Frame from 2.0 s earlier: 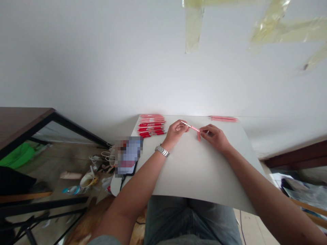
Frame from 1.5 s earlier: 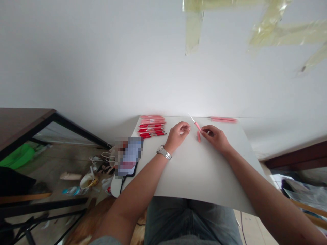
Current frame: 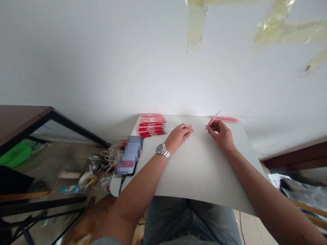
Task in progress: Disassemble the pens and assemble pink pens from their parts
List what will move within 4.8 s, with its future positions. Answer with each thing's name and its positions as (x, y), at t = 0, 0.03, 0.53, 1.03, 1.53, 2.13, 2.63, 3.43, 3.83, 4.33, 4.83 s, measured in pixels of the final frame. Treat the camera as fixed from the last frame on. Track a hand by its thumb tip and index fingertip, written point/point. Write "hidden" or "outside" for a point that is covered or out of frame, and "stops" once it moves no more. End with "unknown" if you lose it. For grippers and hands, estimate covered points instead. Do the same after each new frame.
pink pen barrel with refill: (211, 122) (211, 122) (211, 122) (213, 121) (210, 122) (206, 124) (207, 122) (205, 123) stops
pink pen grip tip section: (191, 127) (190, 127) (190, 126) (190, 127) (189, 127) (189, 126) (189, 127) (189, 129) (189, 129) (191, 129) (199, 132)
left hand: (190, 133)/(194, 132) (190, 133)/(194, 132) (190, 133)/(194, 132) (190, 133)/(194, 132) (190, 133)/(194, 131) (190, 133)/(193, 132) (190, 134)/(194, 132) (188, 134)/(189, 131) (188, 133)/(189, 132) (187, 131)/(187, 130) (185, 127)/(185, 125)

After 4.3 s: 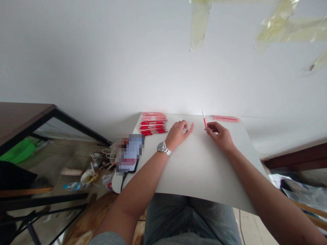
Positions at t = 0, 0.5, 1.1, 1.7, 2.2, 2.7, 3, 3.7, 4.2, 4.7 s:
pink pen barrel with refill: (205, 122) (205, 123) (203, 125) (199, 128) (199, 129) (199, 129) (199, 129) (199, 128) (202, 125) (211, 119)
pink pen grip tip section: (192, 127) (201, 130) stops
left hand: (188, 130)/(188, 129) (186, 126)/(186, 124) (184, 119)/(182, 120) (183, 118)/(180, 118) (185, 120)/(183, 119) (186, 121)/(184, 120) (188, 122)/(186, 120) (190, 124)/(187, 121) (187, 122)/(185, 120) (196, 135)/(201, 133)
right hand: (206, 129)/(207, 127) (206, 129)/(206, 127) (205, 130)/(205, 129) (203, 133)/(202, 131) (203, 133)/(201, 131) (203, 133)/(201, 131) (203, 133)/(201, 131) (203, 133)/(201, 131) (206, 130)/(205, 128) (213, 125)/(212, 123)

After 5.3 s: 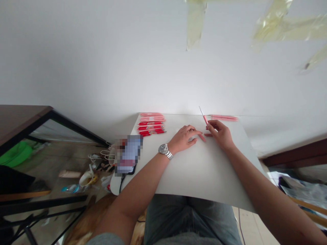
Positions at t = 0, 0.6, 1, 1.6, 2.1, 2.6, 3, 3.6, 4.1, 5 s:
pink pen barrel with refill: (206, 120) (206, 120) (206, 120) (205, 120) (204, 121) (203, 124) (199, 126) (198, 129) stops
pink pen grip tip section: (202, 137) (196, 139) (195, 138) (193, 136) (188, 127) (186, 126) (183, 120) (179, 118) (181, 119) (186, 122)
left hand: (197, 139)/(203, 134) (197, 137)/(197, 137) (197, 139)/(196, 138) (195, 138)/(196, 138) (192, 129)/(193, 126) (188, 123)/(186, 121) (181, 117)/(179, 118) (177, 115)/(175, 117) (181, 118)/(179, 118) (187, 122)/(187, 121)
right hand: (207, 125)/(208, 124) (208, 125)/(208, 124) (207, 125)/(208, 124) (207, 126)/(207, 125) (206, 127)/(206, 125) (204, 129)/(205, 127) (202, 131)/(202, 130) (202, 134)/(201, 132) (202, 133)/(200, 132) (201, 132)/(199, 130)

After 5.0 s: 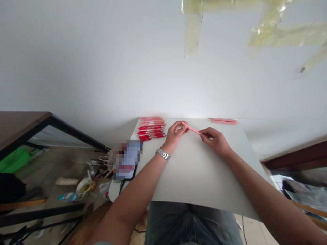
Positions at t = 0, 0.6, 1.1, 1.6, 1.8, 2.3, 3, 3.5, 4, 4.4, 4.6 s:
right hand: (201, 136)/(199, 134) (201, 134)/(200, 131) (201, 133)/(201, 133) (201, 135)/(202, 130) (201, 134)/(202, 131) (203, 132)/(202, 132) (202, 133)/(204, 130) (204, 130)/(203, 135) (202, 133)/(203, 129) (204, 131)/(203, 134) (205, 130)/(204, 135)

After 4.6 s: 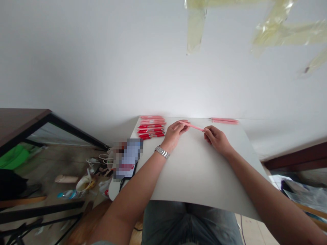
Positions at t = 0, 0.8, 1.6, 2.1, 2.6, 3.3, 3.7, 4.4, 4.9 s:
pink pen barrel with refill: (199, 129) (198, 128) (200, 128) (200, 129) (201, 128) (207, 131) (213, 134) stops
pink pen grip tip section: (185, 124) (186, 123) (186, 123) (187, 124) (187, 124) (195, 138) (209, 147) (206, 149) (206, 150)
left hand: (185, 123)/(187, 122) (184, 122)/(187, 122) (184, 123)/(187, 123) (185, 123)/(188, 123) (185, 123)/(188, 123) (181, 121)/(186, 122) (177, 119)/(181, 122) stops
right hand: (205, 130)/(205, 134) (205, 130)/(204, 135) (203, 132)/(204, 132) (204, 132)/(204, 134) (205, 130)/(205, 132) (216, 124)/(214, 127) (216, 122)/(213, 124) (220, 123)/(205, 124) (216, 126)/(203, 125)

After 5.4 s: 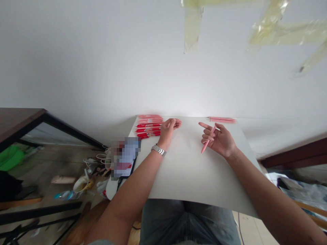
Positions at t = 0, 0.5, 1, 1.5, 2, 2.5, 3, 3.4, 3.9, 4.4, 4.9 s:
pink pen barrel with refill: (211, 134) (211, 133) (216, 124) (217, 120) (217, 120) (218, 120) (221, 121) (220, 123) (221, 125) (221, 122) (221, 123)
pink pen grip tip section: (204, 148) (203, 147) (211, 137) (211, 119) (210, 119) (213, 120) (213, 124) (212, 124) (213, 126) (213, 122) (213, 122)
right hand: (214, 124)/(201, 124) (215, 122)/(201, 124) (217, 121)/(213, 117) (217, 122)/(214, 118) (220, 121)/(217, 117) (220, 123)/(217, 115) (217, 125)/(216, 117) (217, 125)/(216, 122) stops

